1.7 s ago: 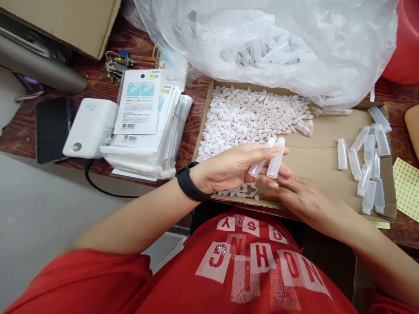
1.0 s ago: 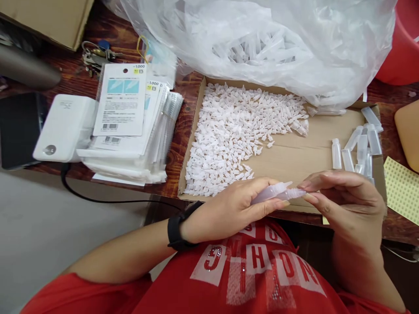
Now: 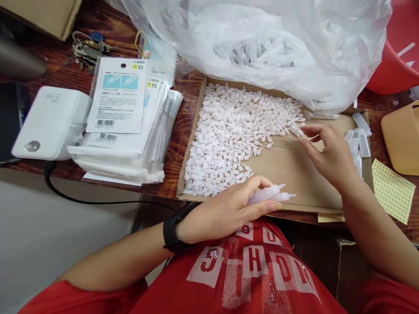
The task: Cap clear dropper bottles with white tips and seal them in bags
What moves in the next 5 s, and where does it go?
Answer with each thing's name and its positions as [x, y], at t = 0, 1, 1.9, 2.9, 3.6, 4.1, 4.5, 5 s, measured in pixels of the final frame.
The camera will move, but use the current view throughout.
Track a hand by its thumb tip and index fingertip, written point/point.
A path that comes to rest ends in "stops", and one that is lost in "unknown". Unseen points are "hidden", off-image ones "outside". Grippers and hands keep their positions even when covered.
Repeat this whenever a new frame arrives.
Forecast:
pair of clear dropper bottles: [270, 194] [270, 218] [271, 223] [258, 178] [255, 194] [262, 190] [264, 201] [269, 212]
small clear cap: [298, 131] [283, 211] [287, 218] hidden hidden hidden hidden hidden
small clear cap: hidden hidden hidden hidden [305, 136] [296, 195] [292, 207] [292, 213]
left hand: [283, 201]/[271, 198] [281, 222]/[258, 224] [284, 231]/[260, 229] [274, 185]/[277, 185] [269, 184]/[285, 193] [278, 207]/[261, 203] [276, 216]/[266, 205] [271, 220]/[274, 207]
right hand: [299, 144]/[299, 133] [294, 222]/[278, 212] [281, 229]/[283, 218] [292, 137]/[292, 126] [300, 136]/[295, 128] [304, 208]/[294, 198] [302, 219]/[295, 208] [292, 220]/[286, 209]

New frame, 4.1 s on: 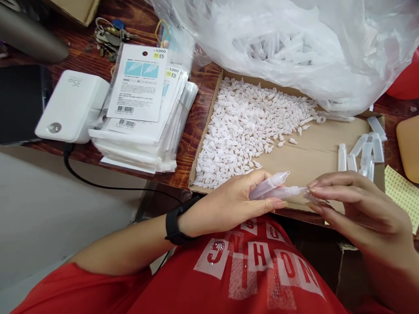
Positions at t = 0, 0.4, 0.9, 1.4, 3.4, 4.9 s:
pair of clear dropper bottles: [275, 187] [276, 198] [280, 209] [280, 207] [278, 164] hidden
clear bag with printed card: [137, 83] [137, 83] [137, 83] [137, 83] hidden [278, 152]
small clear cap: [312, 194] [305, 205] [304, 211] [301, 211] hidden hidden
left hand: [293, 204]/[272, 199] [289, 213]/[277, 202] [283, 217]/[285, 205] [285, 218]/[281, 210] unknown
right hand: [318, 207]/[312, 196] [313, 219]/[312, 206] [303, 219]/[299, 207] [294, 217]/[295, 213] [291, 178]/[297, 167] [279, 200]/[294, 181]

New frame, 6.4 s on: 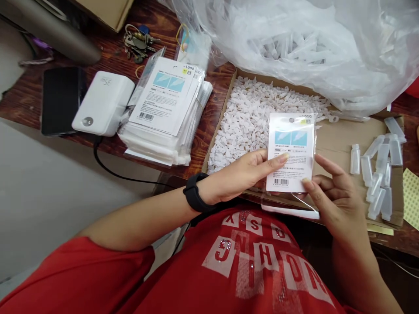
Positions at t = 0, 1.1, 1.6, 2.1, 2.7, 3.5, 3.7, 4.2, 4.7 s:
clear bag with printed card: [291, 154] [295, 149] [288, 136] [297, 148] [301, 149] [294, 159] [290, 157] [286, 156] [285, 156]
white adhesive backing strip: [290, 211] hidden [418, 202] outside hidden hidden hidden hidden hidden
left hand: [296, 159]/[301, 161] [296, 168]/[272, 128] [286, 156]/[284, 148] [298, 168]/[294, 158] [297, 168]/[300, 157] [285, 187]/[304, 170] [282, 187]/[302, 170] [280, 195]/[297, 169] [279, 189]/[300, 167]
right hand: [307, 183]/[314, 156] [281, 194]/[283, 196] outside outside [328, 189]/[322, 178] [291, 206]/[289, 201] [288, 189]/[290, 191] [284, 183]/[285, 186] [282, 181]/[285, 185]

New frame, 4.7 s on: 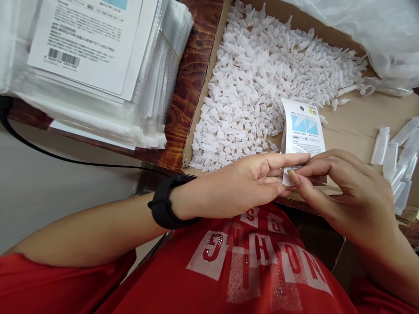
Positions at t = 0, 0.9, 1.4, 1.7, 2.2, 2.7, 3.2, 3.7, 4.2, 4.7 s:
clear bag with printed card: [304, 141] [302, 141] [301, 141] [301, 142] [312, 136] [323, 142] [327, 147] [324, 153] [345, 207] [355, 261]
left hand: [291, 187]/[324, 158] [293, 186]/[310, 152] [291, 187]/[311, 153] [293, 185]/[309, 153] [300, 178]/[317, 146] [307, 192]/[324, 150] [301, 191]/[328, 163] [275, 207]/[291, 126] [412, 230]/[375, 165] [348, 240]/[327, 259]
right hand: [296, 175]/[300, 182] [294, 176]/[298, 182] [291, 174]/[298, 182] [291, 173]/[297, 183] [303, 183]/[311, 169] [335, 201]/[345, 205] [346, 205]/[353, 224] [346, 222]/[364, 237] [383, 251]/[381, 259] [382, 254]/[371, 237]

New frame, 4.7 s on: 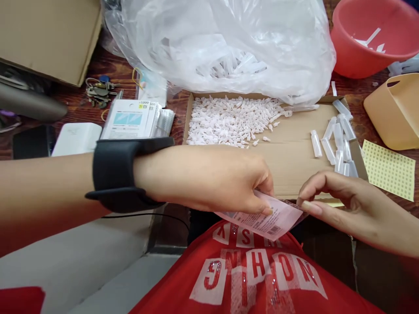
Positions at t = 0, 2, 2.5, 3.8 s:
clear dropper bottle: [306, 107] [313, 107] [256, 153] [254, 177]
left hand: [264, 207]/[243, 218] [306, 108]/[309, 107] [264, 150]/[267, 147] [257, 180]/[261, 178]
right hand: [302, 214]/[299, 206] [374, 194]/[364, 178] [292, 112]/[282, 107] [275, 174]/[264, 160]

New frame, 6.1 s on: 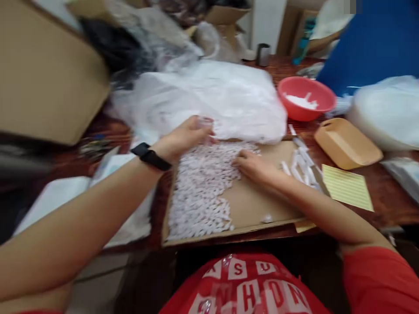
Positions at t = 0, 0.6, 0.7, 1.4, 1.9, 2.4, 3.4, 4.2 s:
clear dropper bottle: hidden [201, 192] [205, 193] [210, 207] [218, 205] [226, 214] [246, 233] hidden
clear dropper bottle: [206, 125] [225, 184] [228, 186] [233, 201] [237, 198] [236, 212] [238, 228] [243, 245]
white dropper tip: hidden [244, 178] [244, 179] [248, 203] [251, 196] [243, 198] [246, 219] [254, 241]
small clear cap: hidden hidden hidden hidden hidden hidden [253, 209] [256, 239]
left hand: [220, 129]/[222, 131] [216, 181]/[214, 181] [219, 182]/[216, 180] [223, 194]/[225, 194] [232, 192]/[230, 191] unknown
right hand: [238, 167]/[233, 168] [251, 178]/[243, 166] [253, 178]/[246, 169] [253, 206]/[248, 201] [252, 200]/[249, 196] [238, 195]/[240, 200] [259, 213]/[251, 202] [250, 248]/[253, 238]

